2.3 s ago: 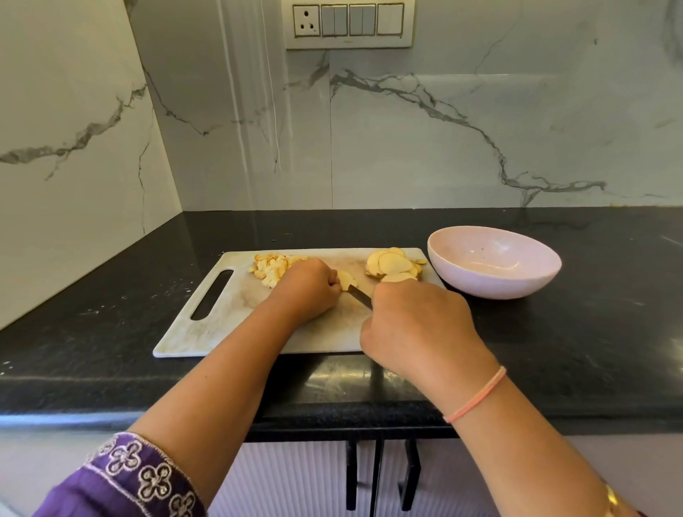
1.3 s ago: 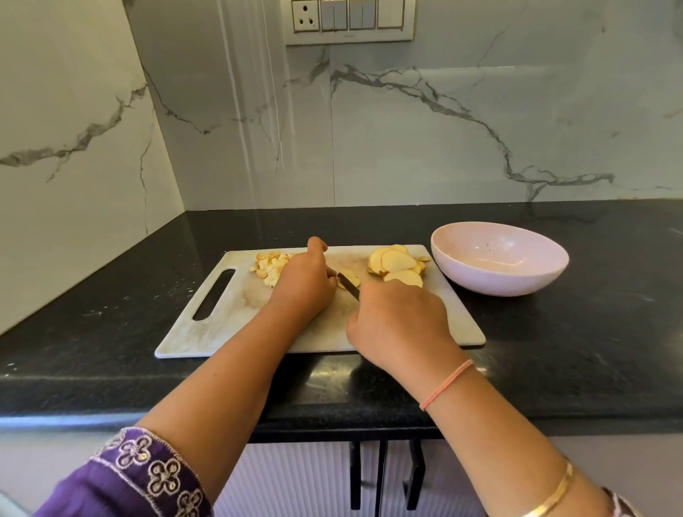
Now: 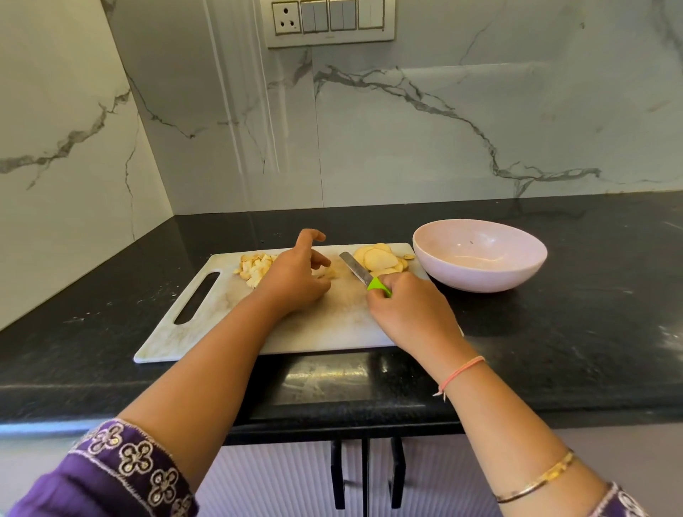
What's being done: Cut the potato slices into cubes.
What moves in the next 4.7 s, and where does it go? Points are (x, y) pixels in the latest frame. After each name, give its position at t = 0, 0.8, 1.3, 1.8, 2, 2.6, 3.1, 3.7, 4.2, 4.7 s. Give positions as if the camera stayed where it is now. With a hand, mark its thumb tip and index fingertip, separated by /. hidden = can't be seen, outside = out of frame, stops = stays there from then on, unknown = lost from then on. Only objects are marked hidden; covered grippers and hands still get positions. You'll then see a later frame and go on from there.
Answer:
small knife with green handle: (369, 281) (364, 279) (344, 277) (351, 295) (355, 278) (346, 288) (356, 287) (334, 288) (345, 286) (335, 293)
left hand: (328, 276)/(325, 238) (327, 265)/(328, 257) (326, 266)/(326, 275) (322, 267)/(322, 276) (327, 270)/(333, 274) (321, 269)/(322, 278) (312, 266)/(325, 263) (314, 270)/(315, 273) (312, 278)/(311, 263) (309, 270)/(310, 274)
right hand: (376, 283)/(380, 303) (364, 279)/(371, 296) (342, 279)/(345, 287) (349, 294)/(364, 307) (354, 278)/(357, 286) (341, 291)/(349, 298) (352, 288)/(366, 309) (330, 294)/(334, 302) (341, 287)/(356, 305) (329, 293)/(340, 301)

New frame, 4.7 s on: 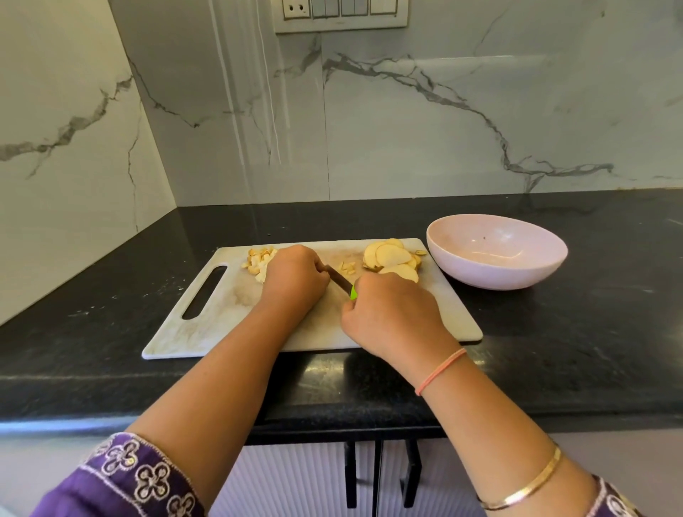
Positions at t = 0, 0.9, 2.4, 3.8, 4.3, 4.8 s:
small knife with green handle: (350, 289) (383, 273) (399, 264) (404, 260) (410, 256) (411, 254)
potato slice: (393, 255) (393, 255) (393, 255) (393, 255) (394, 258) (361, 263)
left hand: (319, 264)/(320, 269) (334, 263)/(331, 261) (305, 260)/(312, 258) (316, 246)/(313, 206) (383, 264)/(386, 238) (340, 246)/(350, 242)
right hand: (344, 289)/(356, 298) (391, 277)/(392, 288) (403, 267)/(393, 270) (410, 266)/(400, 274) stops

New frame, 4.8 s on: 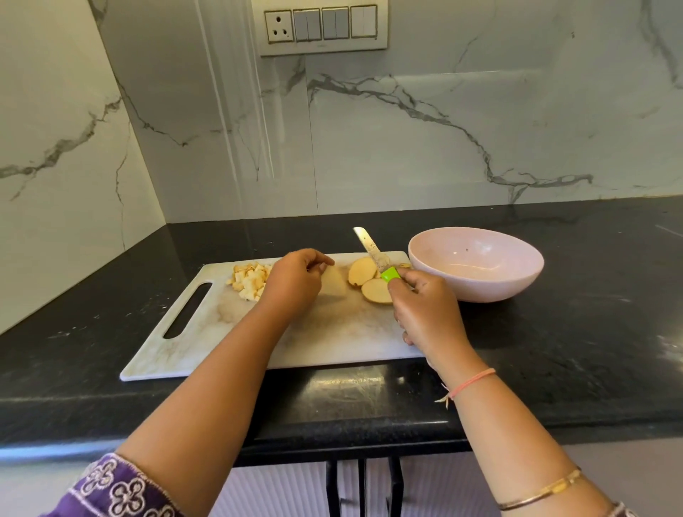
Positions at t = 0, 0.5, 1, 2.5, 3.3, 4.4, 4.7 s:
small knife with green handle: (386, 269) (356, 292) (336, 289) (333, 316) (324, 294) (366, 293) (363, 300)
potato slice: (333, 279) (327, 288) (329, 293) (320, 294) (312, 290) (322, 289) (319, 294)
left hand: (319, 261)/(330, 257) (325, 291)/(327, 264) (322, 289)/(329, 282) (312, 287)/(317, 287) (307, 280)/(303, 266) (336, 289)/(316, 243) (332, 293)/(323, 256)
right hand: (390, 278)/(377, 287) (360, 292)/(371, 316) (336, 291)/(338, 295) (331, 319)/(345, 338) (324, 297)/(328, 301) (367, 292)/(379, 315) (366, 300)/(378, 325)

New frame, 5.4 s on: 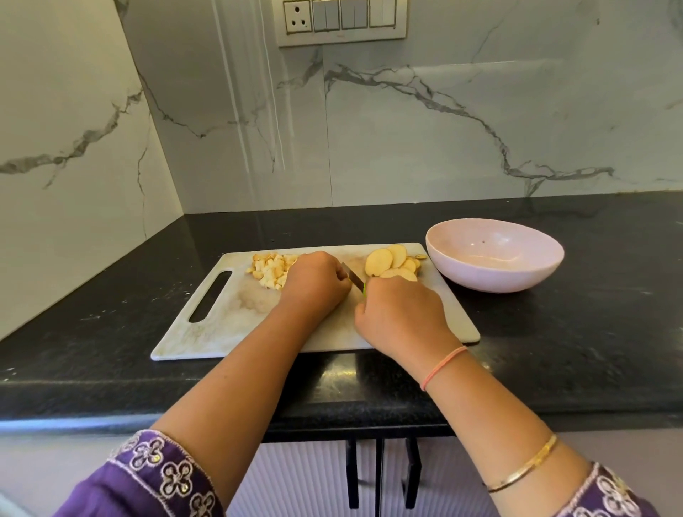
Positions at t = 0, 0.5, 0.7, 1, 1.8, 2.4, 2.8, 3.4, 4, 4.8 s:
small knife with green handle: (362, 287) (384, 295) (370, 279) (353, 282) (377, 291) (348, 293) (362, 308) (378, 281) (384, 278) (384, 278)
potato slice: (348, 275) (345, 276) (343, 275) (348, 274) (336, 279) (341, 276) (340, 278) (332, 278) (332, 273) hidden
left hand: (343, 275)/(345, 285) (342, 275)/(337, 266) (340, 278)/(334, 267) (338, 275)/(337, 284) (322, 281)/(326, 265) (329, 276)/(321, 248) (323, 278)/(317, 251) (313, 272)/(320, 244) (332, 265)/(339, 257) (308, 270)/(309, 276)
right hand: (361, 289)/(366, 297) (384, 293)/(396, 308) (371, 277)/(382, 291) (351, 283)/(356, 286) (379, 291)/(394, 311) (345, 300)/(353, 309) (361, 307)/(376, 325) (384, 281)/(380, 290) (390, 281)/(389, 294) (390, 280)/(393, 296)

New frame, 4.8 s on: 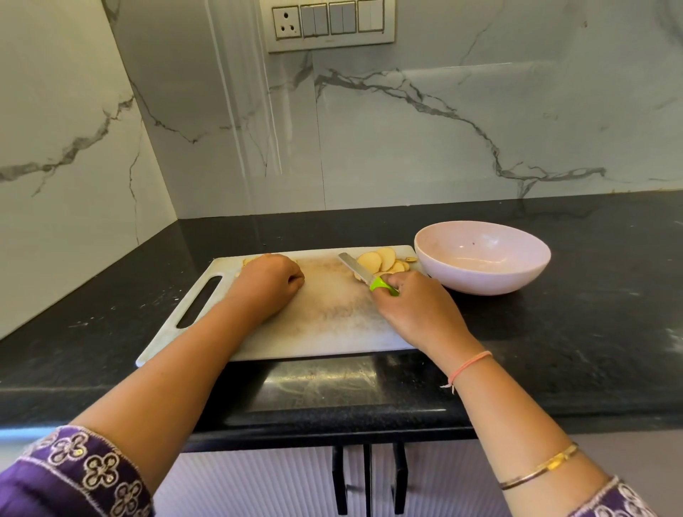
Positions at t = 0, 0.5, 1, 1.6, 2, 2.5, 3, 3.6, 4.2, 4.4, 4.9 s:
small knife with green handle: (371, 280) (369, 279) (381, 266) (391, 261) (389, 262) (367, 277) (352, 269) (361, 294) (343, 271) (343, 277) (357, 269)
potato slice: (368, 262) (368, 262) (368, 262) (366, 257) (355, 252) (339, 277) (334, 272) (331, 273) (332, 272) (328, 273) (333, 276)
left hand: (297, 273)/(298, 279) (260, 267)/(277, 254) (297, 241)/(306, 236) (367, 268)/(363, 243) (348, 245)/(344, 240) (330, 265)/(322, 253) (335, 274)/(326, 250) (331, 276)/(322, 251) (329, 276)/(322, 249) (325, 275)/(320, 248) (322, 279)/(321, 250)
right hand: (377, 282)/(381, 298) (374, 280)/(375, 291) (389, 273)/(381, 280) (396, 269)/(387, 283) (394, 269)/(394, 291) (370, 280)/(374, 300) (352, 271)/(351, 273) (363, 292)/(378, 308) (342, 272)/(346, 271) (343, 277)/(350, 284) (359, 270)/(368, 284)

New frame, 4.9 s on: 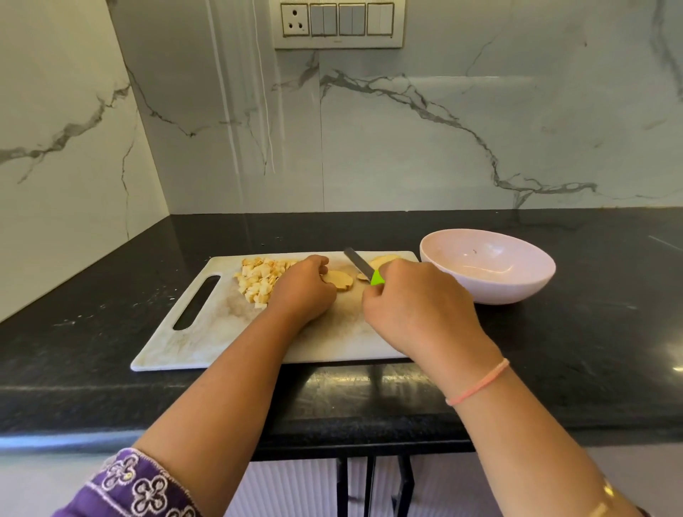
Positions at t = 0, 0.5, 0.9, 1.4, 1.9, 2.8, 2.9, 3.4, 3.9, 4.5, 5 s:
small knife with green handle: (371, 274) (349, 279) (362, 306) (350, 283) (341, 283) (378, 293) (378, 292) (378, 283) (375, 292) (361, 286) (364, 290)
left hand: (325, 282)/(324, 252) (326, 278)/(319, 250) (324, 280)/(319, 253) (321, 278)/(314, 250) (323, 274)/(312, 249) (324, 280)/(321, 254) (327, 278)/(323, 252) (322, 272)/(324, 239) (327, 281)/(341, 251) (331, 282)/(327, 251) (331, 283)/(328, 253)
right hand: (373, 275)/(382, 290) (350, 281)/(350, 284) (356, 305)/(376, 320) (349, 286)/(359, 298) (342, 284)/(346, 289) (378, 292)/(390, 312) (375, 290)/(390, 309) (375, 279)/(378, 276) (371, 291)/(384, 310) (359, 289)/(364, 299) (361, 289)/(370, 304)

